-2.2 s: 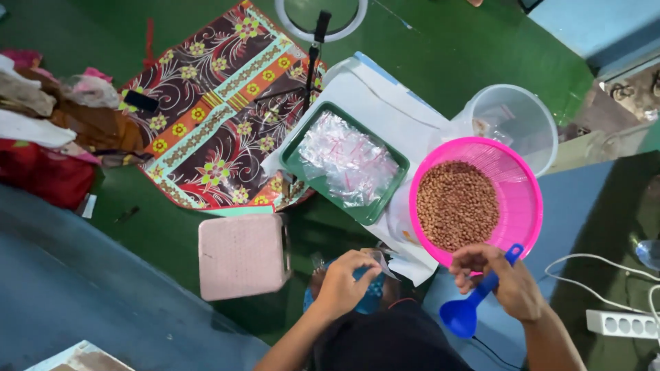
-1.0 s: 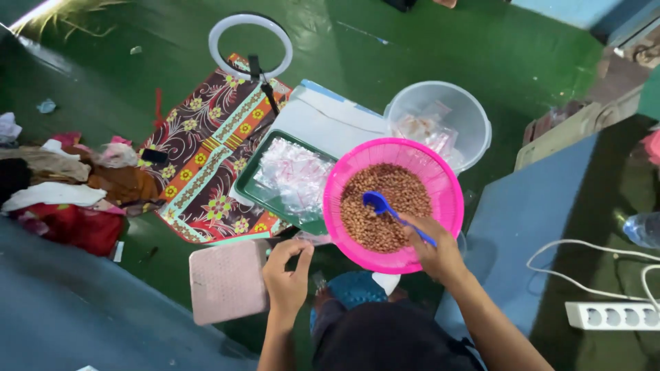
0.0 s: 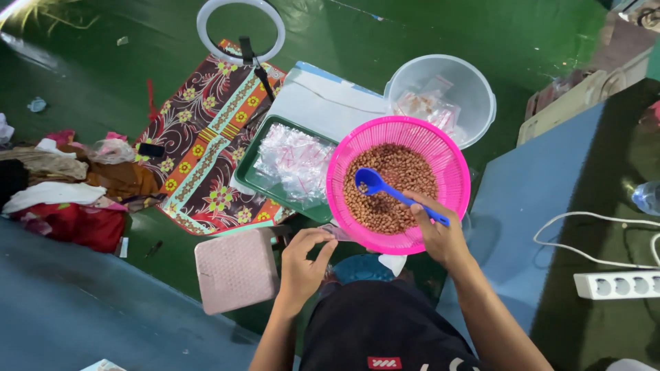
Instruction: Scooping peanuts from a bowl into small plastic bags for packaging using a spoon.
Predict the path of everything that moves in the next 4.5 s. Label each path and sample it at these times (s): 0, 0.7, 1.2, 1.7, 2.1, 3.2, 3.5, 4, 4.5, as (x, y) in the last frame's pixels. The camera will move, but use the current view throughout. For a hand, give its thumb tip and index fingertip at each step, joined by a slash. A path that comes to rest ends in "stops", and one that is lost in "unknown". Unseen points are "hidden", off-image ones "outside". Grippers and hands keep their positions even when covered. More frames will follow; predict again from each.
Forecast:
blue plastic spoon: (397, 195) (409, 195) (414, 195) (408, 190) (409, 192) (436, 239) (425, 239) (417, 253) (423, 272)
small clear zip bag: (338, 232) (344, 239) (355, 241) (354, 206) (356, 203) (361, 218) (375, 242) (368, 239) (380, 254)
left hand: (334, 243)/(332, 238) (340, 244)/(338, 243) (351, 245)/(348, 246) (357, 212)/(352, 212) (357, 214)/(357, 205) (363, 228)/(358, 226) (373, 239)/(372, 233) (367, 246)/(369, 235) (379, 254)/(382, 250)
right hand: (414, 208)/(406, 195) (429, 207)/(417, 195) (433, 208)/(421, 197) (433, 205)/(422, 191) (436, 208)/(426, 194) (479, 271)/(449, 240) (399, 236)/(401, 223) (378, 245)/(375, 238) (387, 255)/(385, 251)

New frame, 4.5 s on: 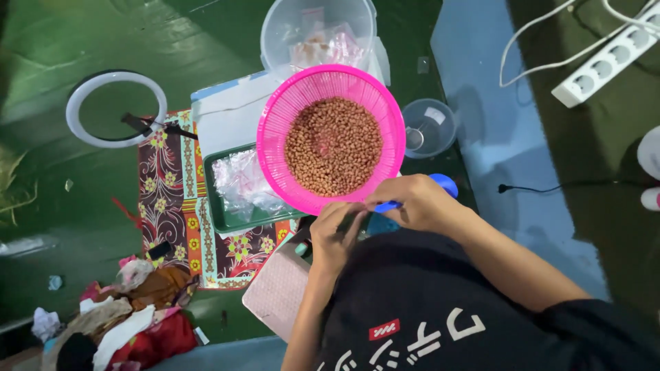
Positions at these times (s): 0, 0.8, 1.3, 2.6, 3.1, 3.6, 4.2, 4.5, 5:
blue plastic spoon: (415, 196) (414, 194) (414, 194) (416, 196) (417, 192) (526, 65) (386, 61) (440, 126) (454, 172)
small clear zip bag: (367, 209) (365, 211) (365, 211) (367, 214) (370, 218) (554, 9) hidden hidden hidden
left hand: (367, 210)/(366, 206) (366, 212)/(366, 209) (367, 212)/(366, 212) (369, 215)/(370, 212) (368, 216)/(370, 214) (354, 225)/(350, 217) (291, 228)/(290, 228) (274, 218)/(259, 211) (283, 213)/(276, 211)
right hand: (373, 206)/(369, 203) (375, 206)/(369, 210) (379, 203)/(372, 210) (382, 208)/(370, 212) (384, 209)/(379, 214) (553, 40)/(558, 29) (368, 77)/(369, 66) (424, 138)/(427, 133) (443, 182)/(444, 178)

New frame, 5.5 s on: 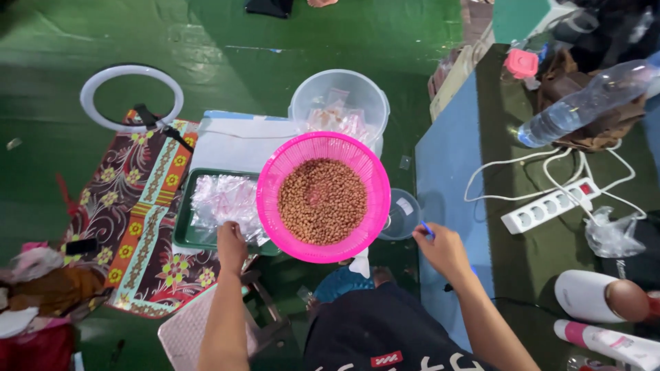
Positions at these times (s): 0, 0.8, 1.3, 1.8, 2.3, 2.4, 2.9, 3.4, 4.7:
blue plastic spoon: (431, 233) (360, 260) (366, 243) (379, 224) (363, 247) (361, 248) (365, 244) (385, 244) (341, 215)
small clear zip bag: (239, 225) (325, 279) (332, 256) (343, 250) (334, 249) (338, 256) (340, 259) (340, 244) (308, 268)
left hand: (236, 228)/(237, 226) (316, 272)/(323, 265) (324, 269)/(323, 261) (321, 263)/(324, 257) (342, 266)/(339, 261) (345, 268)/(338, 264) (345, 269)/(341, 266) (339, 268)/(347, 259) (316, 278)/(308, 273)
right hand: (415, 237)/(416, 234) (342, 289)/(323, 241) (350, 263)/(346, 258) (358, 237)/(358, 228) (339, 267)/(340, 257) (339, 271)/(340, 259) (345, 261)/(344, 258) (352, 254)/(361, 254) (360, 222)/(350, 214)

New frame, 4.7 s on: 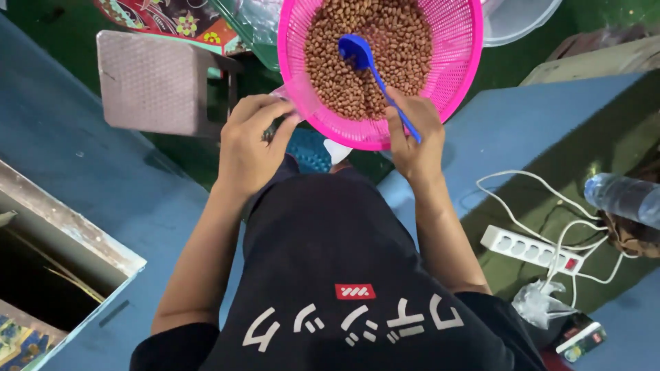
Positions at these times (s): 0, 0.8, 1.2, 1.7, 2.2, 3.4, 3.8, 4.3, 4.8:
blue plastic spoon: (379, 85) (400, 84) (423, 114) (411, 165) (413, 181) (649, 81) (459, 142) (375, 221) (386, 210)
small clear zip bag: (296, 100) (336, 56) (337, 60) (379, 158) (376, 178) outside hidden hidden hidden
left hand: (295, 119)/(292, 105) (329, 67)/(325, 56) (338, 72)/(330, 72) (375, 164)/(378, 159) (363, 171)/(365, 165) (265, 169)/(269, 154) (243, 109)/(247, 98) (274, 44)/(279, 28) (269, 40)/(266, 38)
right hand: (390, 112)/(390, 94) (411, 134)/(414, 112) (436, 187)/(433, 147) (383, 164)/(384, 158) (379, 178)/(380, 176) (650, 44)/outside (441, 145)/(446, 153) (362, 229)/(364, 236) (372, 215)/(376, 221)

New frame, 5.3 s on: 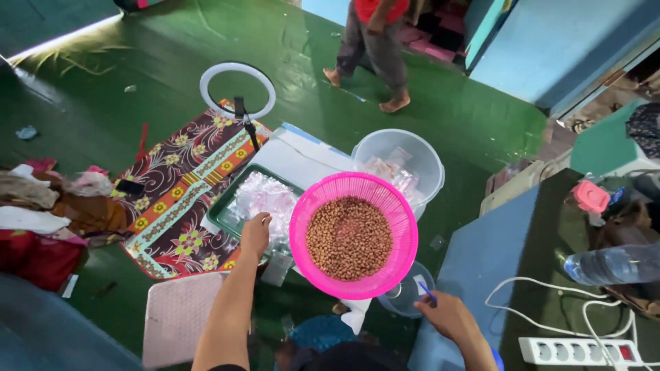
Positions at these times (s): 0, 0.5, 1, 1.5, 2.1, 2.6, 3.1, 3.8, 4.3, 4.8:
blue plastic spoon: (449, 314) (367, 293) (350, 274) (371, 268) (372, 279) (378, 296) (370, 290) (415, 225) (377, 235) (394, 226)
small clear zip bag: (276, 266) (282, 284) (316, 290) (336, 286) (342, 286) (338, 290) (352, 293) (369, 297) (353, 299) (323, 255)
left hand: (269, 220)/(269, 217) (277, 266)/(278, 258) (311, 307)/(306, 293) (326, 294)/(328, 286) (346, 300)/(341, 300) (329, 309)/(334, 299) (344, 308)/(344, 298) (364, 307)/(364, 309) (347, 309)/(345, 311) (324, 261)/(316, 261)
right hand: (421, 305)/(426, 307) (352, 316)/(344, 292) (333, 295)/(332, 296) (351, 285)/(348, 285) (347, 296)/(348, 292) (349, 300)/(352, 297) (360, 318)/(358, 294) (429, 226)/(420, 222) (383, 245)/(378, 235) (410, 236)/(403, 229)

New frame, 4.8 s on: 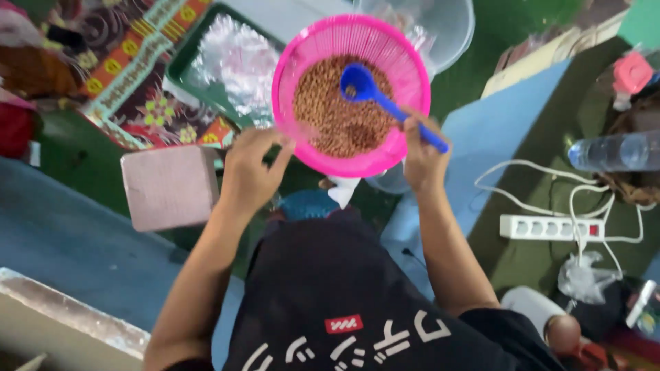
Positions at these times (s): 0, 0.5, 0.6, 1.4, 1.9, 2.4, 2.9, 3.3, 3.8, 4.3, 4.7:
blue plastic spoon: (390, 105) (396, 98) (396, 98) (423, 153) (337, 183) (371, 198) (640, 180) (424, 141) (392, 220) (381, 253) (397, 236)
small clear zip bag: (297, 132) (322, 103) (330, 104) (327, 124) (285, 184) (323, 198) outside hidden hidden hidden hidden
left hand: (297, 139)/(287, 138) (325, 109)/(319, 110) (327, 112)/(324, 107) (327, 131)/(318, 128) (292, 184)/(291, 181) (323, 192)/(324, 194) (346, 203)/(347, 192) (290, 197)/(290, 191) (244, 110)/(241, 108) (252, 88)/(251, 80) (237, 99)/(236, 102)
right hand: (408, 120)/(401, 110) (414, 115)/(410, 101) (414, 115)/(409, 102) (456, 185)/(422, 158) (298, 182)/(298, 180) (331, 194)/(332, 197) (646, 195)/(658, 175) (411, 147)/(421, 137) (384, 228)/(384, 230) (372, 256)/(375, 257) (372, 227)/(376, 231)

